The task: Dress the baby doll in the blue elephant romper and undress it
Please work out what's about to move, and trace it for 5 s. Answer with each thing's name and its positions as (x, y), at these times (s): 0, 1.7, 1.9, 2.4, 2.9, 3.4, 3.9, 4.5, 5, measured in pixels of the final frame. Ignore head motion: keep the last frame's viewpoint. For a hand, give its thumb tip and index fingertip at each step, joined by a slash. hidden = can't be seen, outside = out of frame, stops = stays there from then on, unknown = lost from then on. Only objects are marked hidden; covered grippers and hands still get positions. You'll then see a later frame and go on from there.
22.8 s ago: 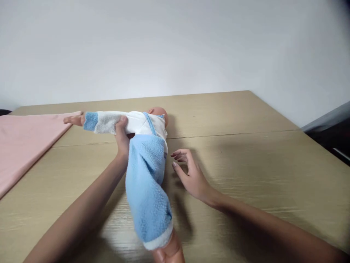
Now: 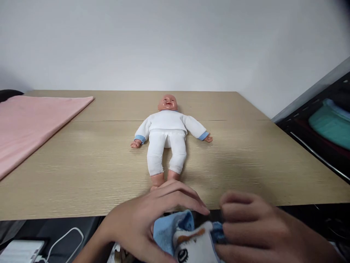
blue elephant romper: (186, 237) (171, 187) (172, 180) (172, 175) (169, 175) (168, 188) (168, 194) (166, 190) (164, 186)
left hand: outside/(210, 221) (159, 168)/(168, 152) (159, 202)/(166, 181) (156, 172)/(163, 162) (148, 164)/(160, 163) (153, 174)/(153, 171) (152, 190)/(152, 186) (146, 184)/(148, 173) (146, 178)/(147, 172)

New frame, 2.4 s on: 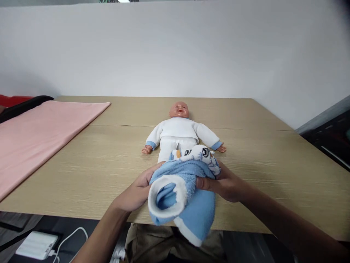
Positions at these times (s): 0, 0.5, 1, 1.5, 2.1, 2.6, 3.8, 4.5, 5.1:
blue elephant romper: (185, 188) (182, 188) (179, 202) (177, 206) (176, 202) (174, 198) (178, 171) (178, 175) (187, 176)
left hand: (168, 183)/(175, 172) (160, 174)/(171, 173) (164, 185)/(164, 181) (161, 200)/(161, 196) (155, 193)/(158, 182) (155, 187)/(157, 181) (161, 158)/(165, 155) (152, 150)/(150, 158) (188, 159)/(186, 154)
right hand: (191, 188)/(174, 177) (188, 210)/(167, 178) (174, 185)/(176, 188) unknown

